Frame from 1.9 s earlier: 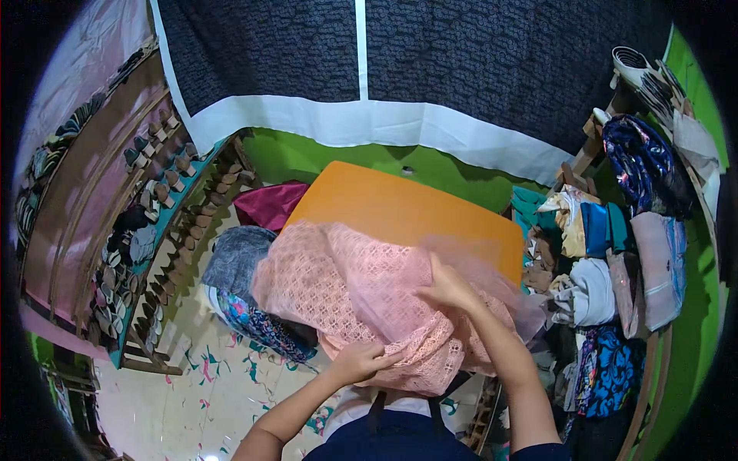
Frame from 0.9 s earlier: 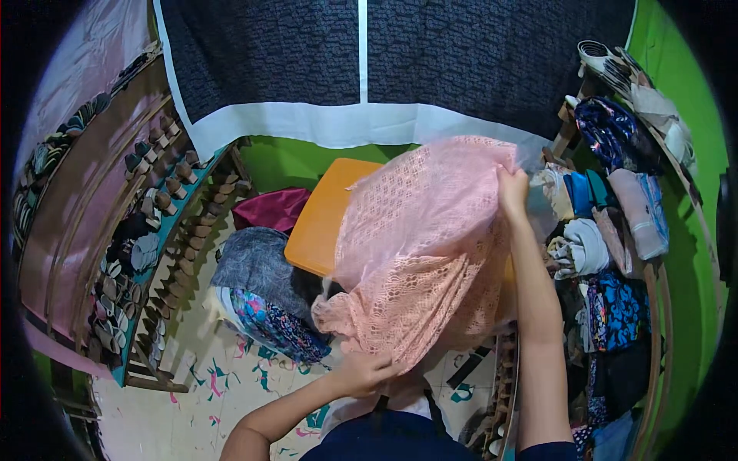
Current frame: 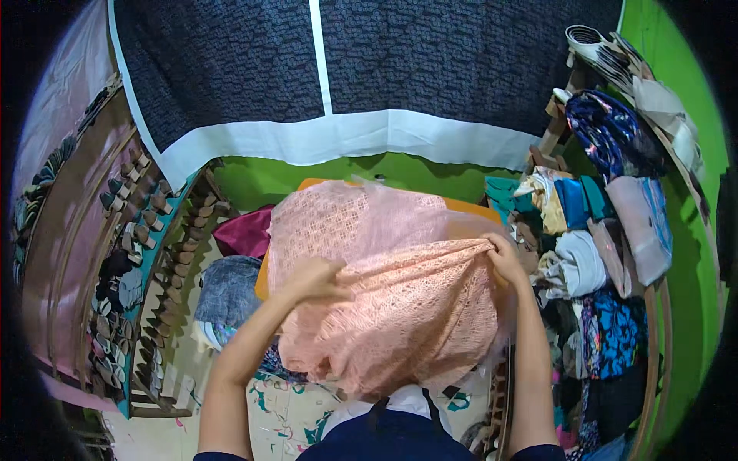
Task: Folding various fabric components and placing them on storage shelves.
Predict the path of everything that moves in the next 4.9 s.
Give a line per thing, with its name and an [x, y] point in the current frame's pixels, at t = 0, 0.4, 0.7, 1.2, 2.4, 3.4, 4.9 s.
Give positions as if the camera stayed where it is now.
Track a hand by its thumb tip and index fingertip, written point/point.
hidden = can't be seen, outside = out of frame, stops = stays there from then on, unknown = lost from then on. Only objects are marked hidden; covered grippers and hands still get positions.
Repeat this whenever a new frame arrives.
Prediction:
pink lace fabric: [386, 282] [392, 264] [391, 275] [386, 288] [352, 440] [397, 419] [340, 432]
left hand: [350, 294]/[337, 271] [357, 294]/[352, 288] [384, 276]/[375, 271] [377, 263]/[356, 254] [311, 436]/[326, 411] [309, 405]/[300, 386] [266, 397]/[241, 362]
right hand: [489, 251]/[482, 239] [492, 259]/[489, 250] [447, 229]/[448, 219] [427, 273]/[411, 263] [432, 402]/[419, 385] [465, 379]/[484, 364] [450, 342]/[442, 328]

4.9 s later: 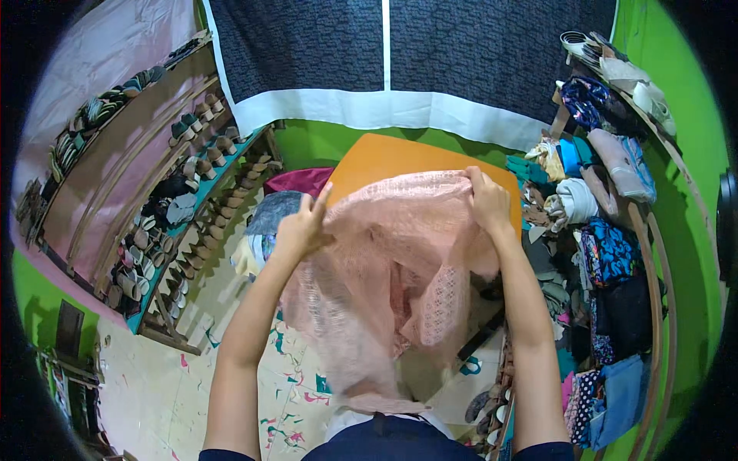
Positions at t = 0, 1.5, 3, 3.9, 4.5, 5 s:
pink lace fabric: [386, 271] [438, 143] [424, 180] [416, 195] [422, 192] [417, 204]
left hand: [329, 236]/[327, 186] [383, 64]/[380, 59] [427, 224]/[419, 209] [404, 227]/[400, 209] [370, 240]/[381, 224] [339, 258]/[351, 246]
right hand: [474, 190]/[468, 174] [546, 101]/[546, 97] [438, 185]/[444, 174] [503, 276]/[509, 244] [501, 265]/[491, 253] [483, 279]/[478, 269]

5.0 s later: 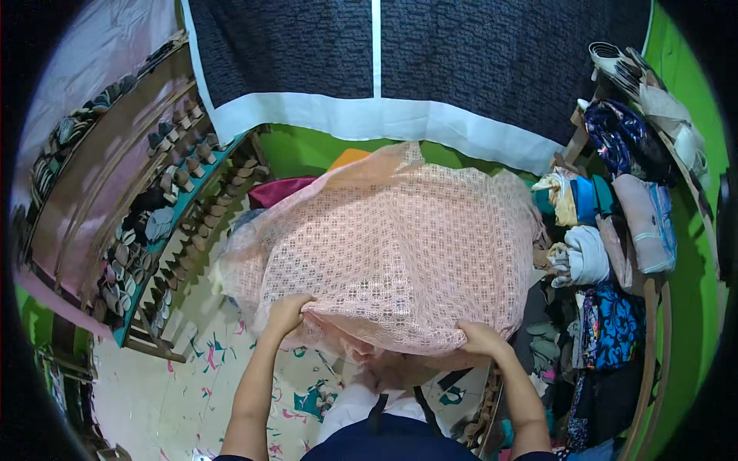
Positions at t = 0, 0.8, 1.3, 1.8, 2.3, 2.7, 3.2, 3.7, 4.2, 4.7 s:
pink lace fabric: [390, 254] [353, 369] [331, 441] [333, 426] [381, 341] [412, 259] [407, 210] [409, 203] [411, 224] [423, 223]
left hand: [299, 312]/[313, 299] [235, 350]/[246, 335] [198, 340]/[192, 331] [229, 352]/[217, 331] [246, 256]/[250, 242] [280, 170]/[285, 152] [329, 141]/[339, 133] [346, 141]/[344, 137] [422, 206]/[421, 191] [418, 209]/[416, 195]
right hand: [460, 343]/[456, 330] [474, 388]/[490, 378] [531, 425]/[535, 413] [575, 379]/[579, 373] [600, 297]/[602, 286] [580, 221]/[585, 210] [552, 187]/[553, 180] [516, 177]/[523, 171] [490, 199]/[499, 183] [454, 258]/[474, 243]

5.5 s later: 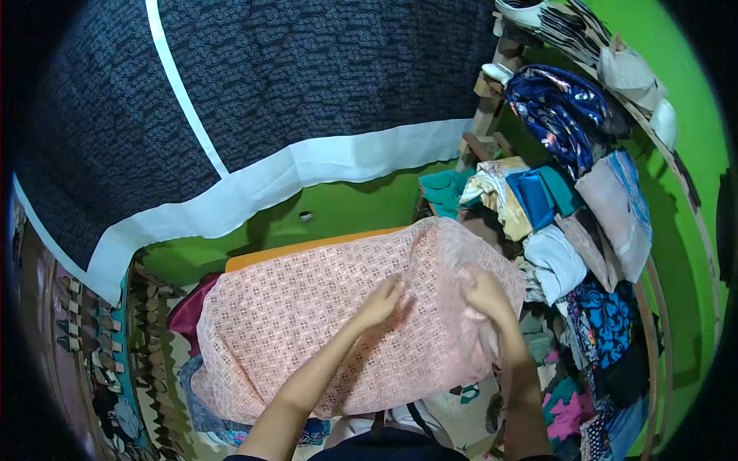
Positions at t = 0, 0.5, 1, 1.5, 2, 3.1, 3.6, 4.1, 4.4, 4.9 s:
pink lace fabric: [357, 323] [374, 323] [392, 323] [401, 312] [379, 317] [301, 353] [283, 358] [284, 318] [316, 322] [332, 308]
left hand: [406, 284]/[401, 272] [507, 321]/[495, 300] [409, 262]/[403, 256] [396, 246]/[392, 244] [383, 303]/[363, 289] [223, 345]/[213, 334] [217, 346]/[207, 333] [298, 327]/[283, 306] [319, 324]/[300, 306] [315, 298]/[297, 282]
right hand: [468, 282]/[466, 267] [482, 266]/[488, 251] [510, 249]/[498, 243] [511, 223]/[504, 218] [465, 201]/[456, 193] [320, 286]/[322, 266] [255, 301]/[260, 294] [267, 238]/[272, 230] [327, 295]/[335, 274] [344, 275]/[342, 259]

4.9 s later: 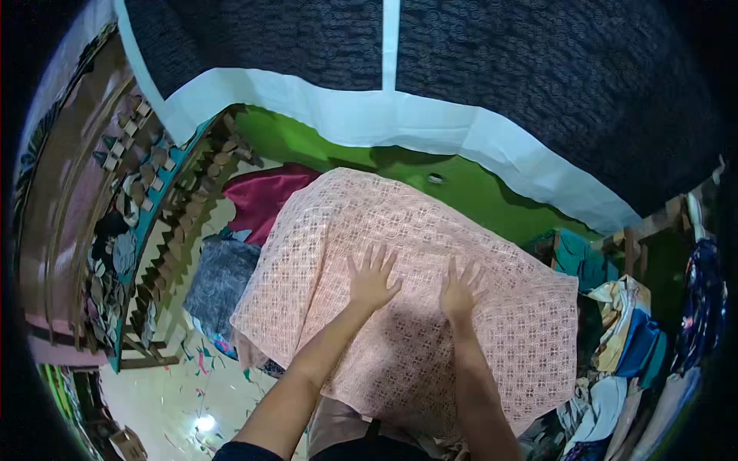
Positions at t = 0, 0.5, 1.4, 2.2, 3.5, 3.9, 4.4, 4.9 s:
pink lace fabric: [409, 300] [391, 309] [377, 306] [390, 316] [442, 361] [437, 365] [436, 371] [438, 334]
left hand: [400, 280]/[393, 251] [319, 297]/[304, 273] [250, 306]/[249, 305] [351, 368]/[358, 346] [494, 383]/[474, 341] [468, 453]/[466, 420] [475, 415]/[470, 405] [445, 402]/[455, 384]
right hand: [444, 276]/[453, 258] [426, 283]/[432, 260] [343, 333]/[350, 315] [388, 369]/[399, 349] [547, 316]/[538, 303] [582, 259]/[583, 242] [594, 280]/[614, 250] [503, 392]/[514, 376]

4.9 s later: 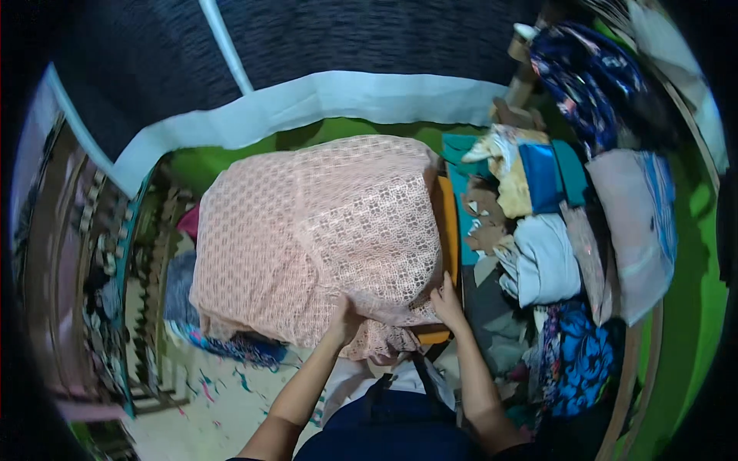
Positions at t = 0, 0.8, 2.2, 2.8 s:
pink lace fabric: [323, 240] [345, 260] [357, 267] [347, 271]
left hand: [340, 292]/[361, 284] [287, 279]/[274, 267] [361, 363]/[380, 348] [335, 378]/[345, 376]
right hand: [433, 290]/[443, 274] [399, 344]/[424, 333] [433, 331]/[417, 323] [449, 257]/[444, 258]

